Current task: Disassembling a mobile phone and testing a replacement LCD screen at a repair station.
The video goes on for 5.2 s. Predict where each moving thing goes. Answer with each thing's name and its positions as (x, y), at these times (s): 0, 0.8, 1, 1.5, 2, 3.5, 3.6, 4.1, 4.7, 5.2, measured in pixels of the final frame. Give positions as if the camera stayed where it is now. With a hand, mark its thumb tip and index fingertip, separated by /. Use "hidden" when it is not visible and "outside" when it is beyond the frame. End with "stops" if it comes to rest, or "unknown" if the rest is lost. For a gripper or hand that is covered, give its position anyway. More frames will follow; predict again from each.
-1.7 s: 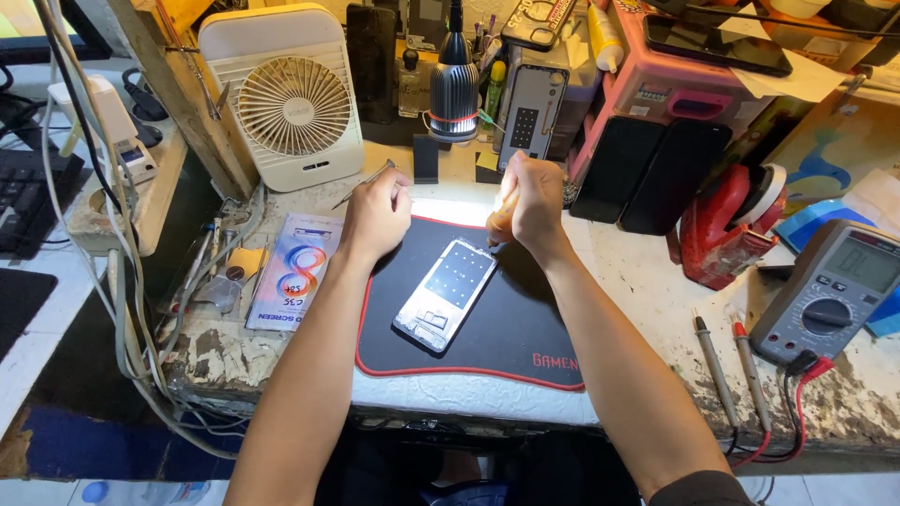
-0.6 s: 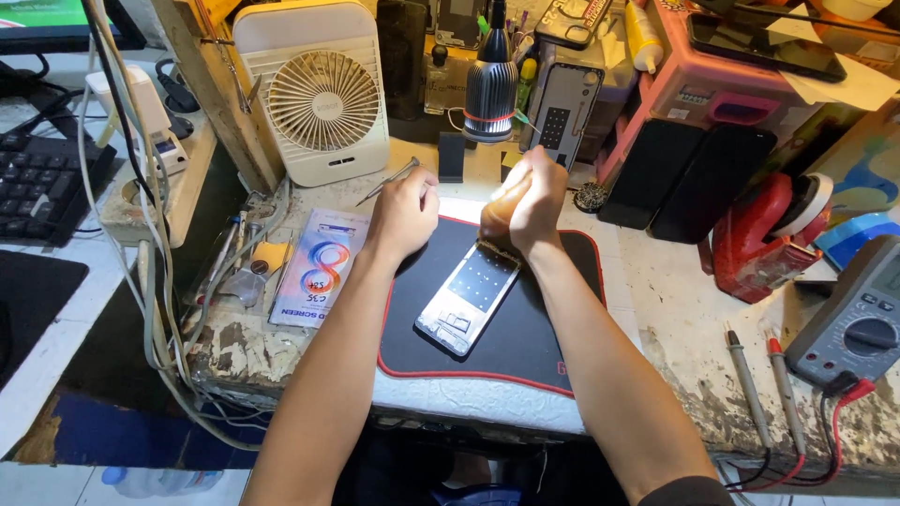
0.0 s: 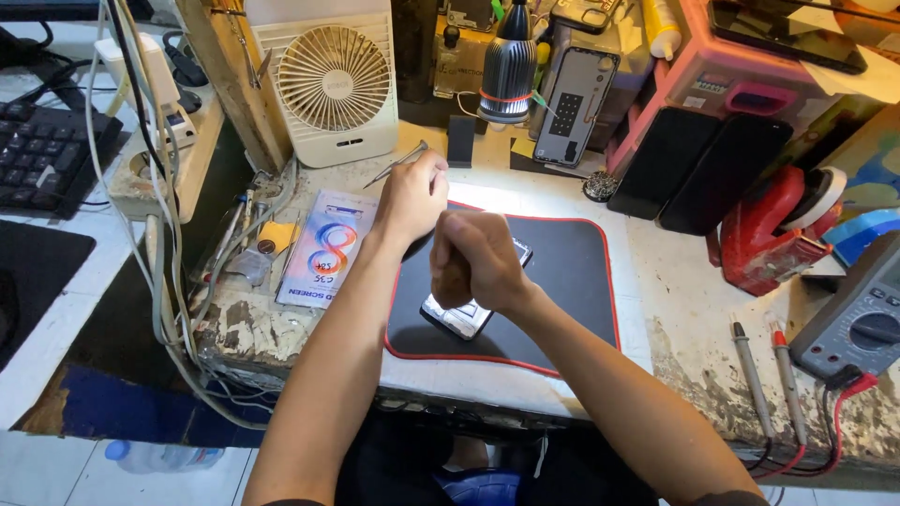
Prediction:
brown rubber air blower: (450, 278) (530, 229) (637, 278) (700, 266) stops
phone body with exposed battery: (465, 309) (465, 309) (465, 309) (465, 309) (484, 286) (485, 174) (477, 168) (480, 179) (492, 174) (481, 168)
left hand: (438, 174)/(444, 169) (442, 180)/(448, 184) (456, 198)/(457, 207) (465, 205)/(462, 214) (454, 191)/(448, 205) (450, 144)/(490, 157) (445, 139)/(491, 151) (479, 170)/(468, 160) (479, 181)/(478, 159) (472, 170)/(473, 148)
right hand: (446, 213)/(438, 267) (500, 221)/(540, 256) (580, 232)/(601, 246) (580, 231)/(590, 204) (469, 306)/(436, 288) (515, 202)/(500, 161) (508, 206)/(525, 152) (500, 205)/(489, 187) (513, 198)/(497, 188) (554, 179)/(550, 156)

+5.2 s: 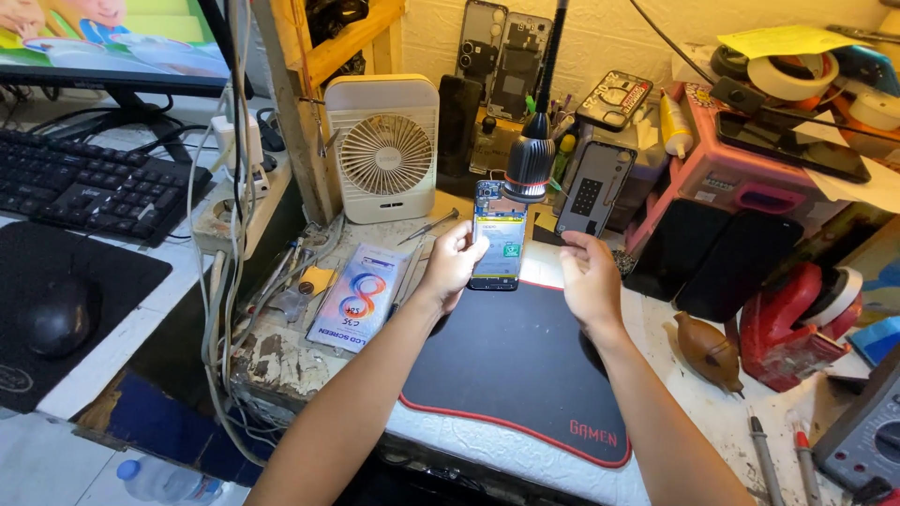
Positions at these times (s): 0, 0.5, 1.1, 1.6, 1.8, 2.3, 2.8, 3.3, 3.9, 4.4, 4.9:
phone body with exposed battery: (498, 239) (490, 238) (480, 236) (478, 248) (486, 245) (501, 255) (506, 264) (511, 266) (510, 254) (511, 261) (507, 264)
blue phone back cover: (593, 193) (592, 191) (571, 188) (541, 259) (540, 263) (559, 263) (553, 265) (543, 263) (530, 253) stops
left hand: (493, 240)/(496, 221) (476, 232)/(481, 219) (477, 217)/(483, 209) (458, 218)/(488, 224) (469, 212)/(499, 219) (493, 223)/(509, 225) (502, 235)/(520, 248) (517, 239)/(526, 256) (521, 245)/(528, 248) (523, 245)/(527, 245) (514, 242)/(521, 246)
right hand: (567, 255)/(565, 234) (589, 210)/(641, 182) (578, 197)/(589, 183) (557, 257)/(558, 244) (552, 270)/(555, 255) (570, 270)/(573, 254) (557, 270)/(561, 254) (551, 265)/(527, 268) (511, 287)/(530, 245) (515, 290)/(536, 245) (531, 276)/(545, 241)

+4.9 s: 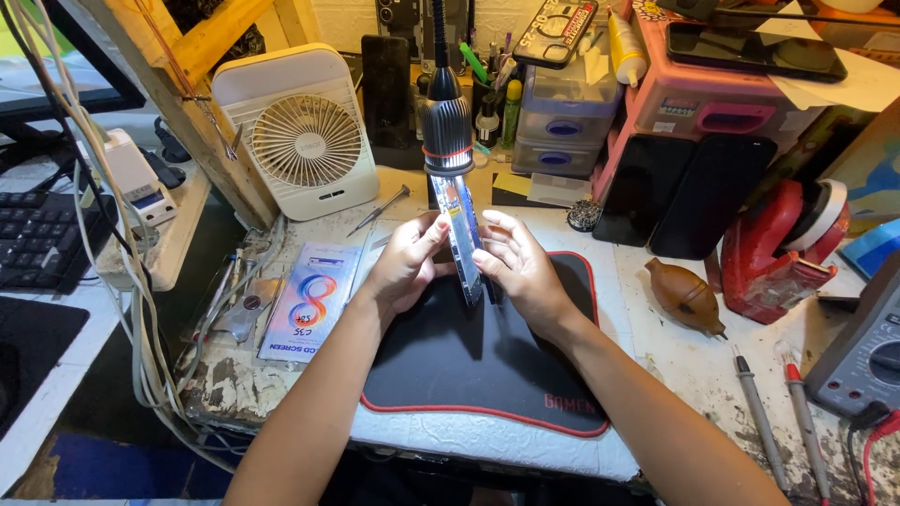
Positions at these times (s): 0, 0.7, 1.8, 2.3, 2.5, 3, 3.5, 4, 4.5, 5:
phone body with exposed battery: (456, 239) (456, 241) (457, 243) (456, 244) (452, 243) (448, 242) (450, 244) (441, 241) (429, 286) (457, 285)
blue phone back cover: (470, 235) (470, 235) (469, 239) (469, 239) (470, 237) (487, 226) (487, 229) (484, 230) (542, 193) (557, 190)
left hand: (451, 217)/(465, 218) (460, 219)/(471, 217) (462, 222)/(470, 219) (464, 223)/(471, 216) (462, 222)/(470, 215) (453, 215)/(466, 217) (449, 215)/(466, 223) (435, 204)/(463, 205) (463, 290)/(476, 260) (467, 293)/(457, 230)
right hand: (473, 252)/(489, 208) (473, 254)/(483, 210) (470, 257)/(473, 217) (464, 257)/(470, 215) (473, 251)/(474, 215) (519, 234)/(499, 207) (498, 238)/(492, 207) (482, 242)/(490, 210) (541, 203)/(543, 196) (534, 207)/(544, 204)

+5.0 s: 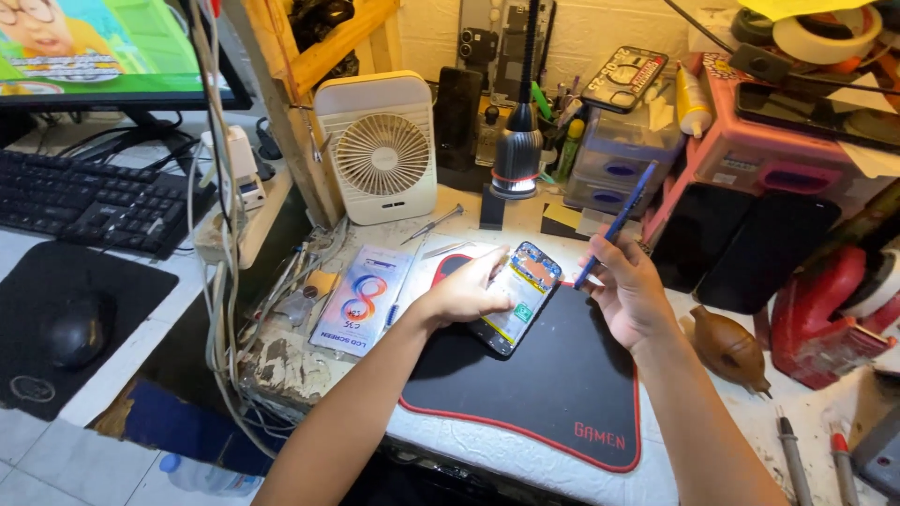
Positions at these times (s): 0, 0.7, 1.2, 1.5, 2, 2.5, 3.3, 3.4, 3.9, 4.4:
phone body with exposed battery: (516, 298) (540, 301) (541, 301) (532, 308) stops
blue phone back cover: (616, 225) (597, 222) (577, 227) (564, 232) (533, 261) (546, 242) (541, 251) (540, 252) (535, 261) (519, 255)
left hand: (514, 312)/(509, 251) (514, 299)/(516, 267) (496, 273)/(507, 271) (497, 271)/(508, 269) (522, 266)/(529, 244) (503, 261)/(520, 229) (524, 275)/(522, 239) (525, 276)/(525, 238) (534, 297)/(533, 238) (501, 274)/(510, 250)
right hand: (591, 238)/(601, 237) (603, 242)/(606, 219) (575, 254)/(586, 236) (563, 262)/(574, 247) (523, 287)/(531, 271) (542, 275)/(553, 252) (556, 264)/(552, 258) (552, 265)/(549, 258) (531, 272)/(536, 274) (571, 264)/(570, 272)

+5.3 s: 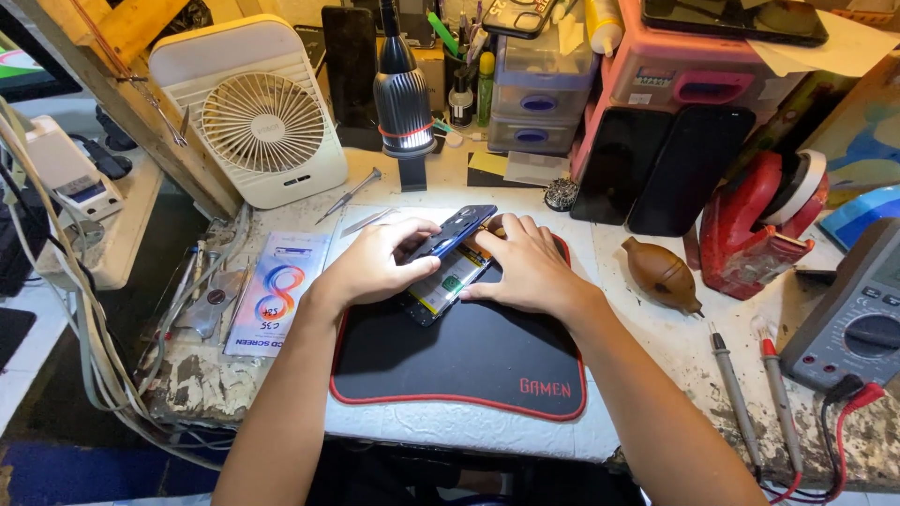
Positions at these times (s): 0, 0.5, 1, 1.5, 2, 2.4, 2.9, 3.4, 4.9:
phone body with exposed battery: (453, 274) (451, 277) (448, 274) (451, 277) (441, 278) (435, 277) (423, 282) stops
blue phone back cover: (449, 236) (450, 237) (450, 239) (452, 240) (451, 235) (444, 228) (426, 235) stops
left hand: (439, 258)/(441, 228) (439, 258)/(443, 230) (439, 258)/(443, 231) (440, 260)/(445, 231) (434, 253)/(442, 233) (425, 250)/(433, 232) (413, 227)/(429, 227) (410, 224)/(430, 229) (408, 221)/(427, 224)
right hand: (462, 293)/(474, 251) (459, 296)/(477, 257) (458, 298)/(476, 258) (458, 299)/(478, 262) (461, 299)/(477, 260) (466, 297)/(470, 253) (465, 292)/(457, 242) (465, 294)/(457, 243) (481, 255)/(457, 247)

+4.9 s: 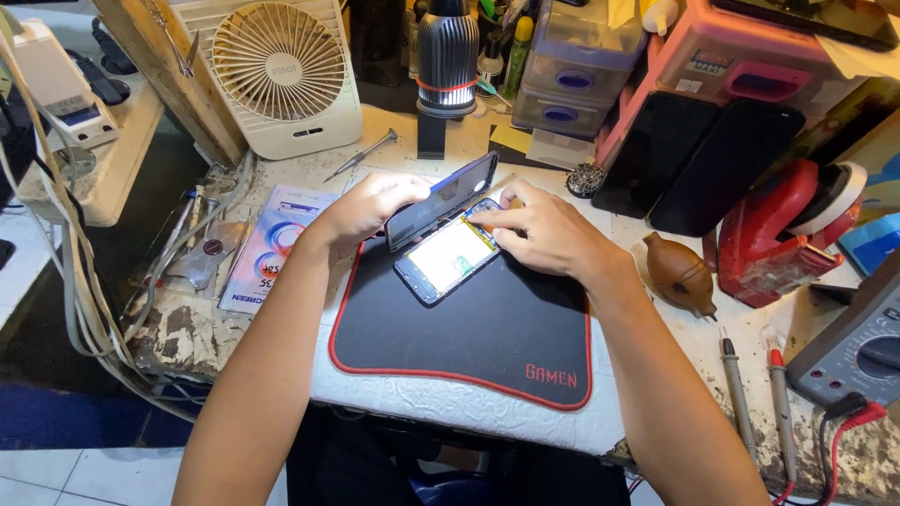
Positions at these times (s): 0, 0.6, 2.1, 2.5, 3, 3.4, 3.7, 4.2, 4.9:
right hand: (500, 233)/(474, 222) (504, 218)/(470, 217) (511, 222)/(472, 217) (514, 221)/(473, 215) (519, 211)/(468, 213) (517, 221)/(474, 213) (513, 232)/(475, 214) (513, 233)/(480, 223) (527, 227)/(502, 194)

